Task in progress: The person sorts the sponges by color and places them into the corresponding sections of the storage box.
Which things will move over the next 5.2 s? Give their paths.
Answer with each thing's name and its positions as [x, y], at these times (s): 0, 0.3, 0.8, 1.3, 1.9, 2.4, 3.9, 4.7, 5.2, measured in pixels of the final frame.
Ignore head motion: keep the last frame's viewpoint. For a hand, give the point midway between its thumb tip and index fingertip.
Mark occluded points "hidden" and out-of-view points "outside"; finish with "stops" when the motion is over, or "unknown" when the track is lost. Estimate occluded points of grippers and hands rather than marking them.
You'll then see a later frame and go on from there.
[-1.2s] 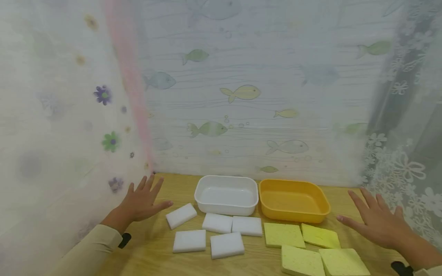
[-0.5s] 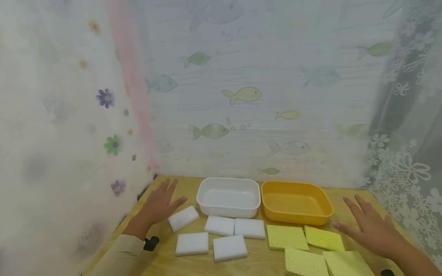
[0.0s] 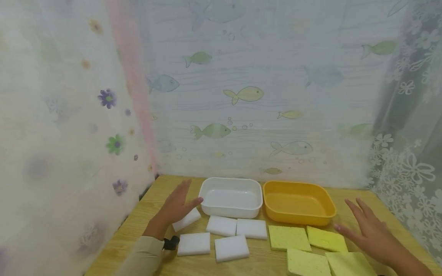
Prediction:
yellow sponge: [308, 264] [308, 264] [308, 264] [308, 264] [308, 264] [307, 263] [302, 256] [301, 253] [294, 236]
left hand: [194, 188] [203, 188] [205, 189] [204, 193] stops
right hand: [339, 209] [337, 213] [324, 227] [316, 244] [314, 253] [314, 261] [308, 254] [306, 251] [299, 238]

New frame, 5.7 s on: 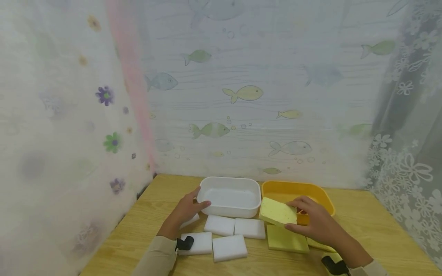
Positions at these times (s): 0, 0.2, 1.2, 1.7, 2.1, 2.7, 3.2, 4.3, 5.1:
yellow sponge: [278, 212] [271, 208] [242, 190] [231, 187] [227, 188] [217, 194] [215, 199] stops
right hand: [282, 216] [276, 211] [247, 194] [237, 189] [231, 189] [222, 196] [220, 199] [223, 190] [246, 190]

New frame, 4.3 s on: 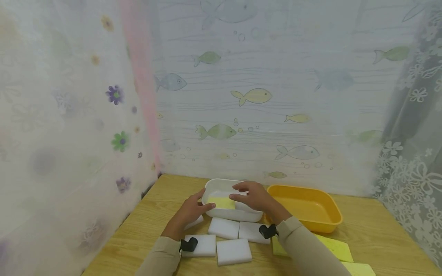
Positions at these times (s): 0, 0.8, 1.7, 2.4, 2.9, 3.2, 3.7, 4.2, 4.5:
yellow sponge: [279, 248] [279, 248] [279, 248] [279, 248] [279, 248] [279, 248] [304, 253] stops
right hand: [229, 192] [253, 194] [299, 216] [305, 234] [307, 241] [307, 243] stops

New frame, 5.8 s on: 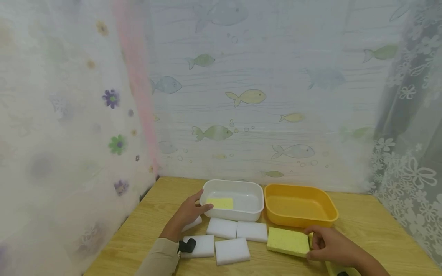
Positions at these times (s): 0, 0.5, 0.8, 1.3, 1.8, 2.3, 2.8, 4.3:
yellow sponge: [288, 242] [286, 234] [286, 230] [278, 217] [269, 208] [260, 199] [254, 197] [249, 197]
right hand: [302, 243] [301, 237] [300, 233] [293, 222] [282, 213] [273, 205] [264, 200] [253, 200]

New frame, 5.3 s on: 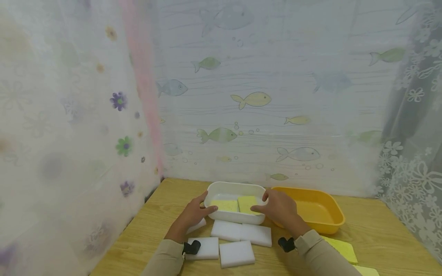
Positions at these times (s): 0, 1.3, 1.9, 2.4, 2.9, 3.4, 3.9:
right hand: [255, 206] [274, 205] [306, 211] [336, 217] [348, 231] [352, 242] [351, 246]

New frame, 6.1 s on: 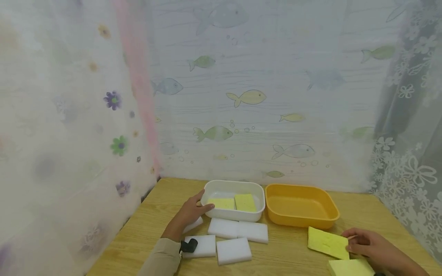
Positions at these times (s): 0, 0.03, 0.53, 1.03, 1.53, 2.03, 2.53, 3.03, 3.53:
thin bright yellow sponge: [329, 243] [329, 243] [331, 240] [333, 237] [329, 230] [326, 210] [309, 198] [292, 191] [277, 184]

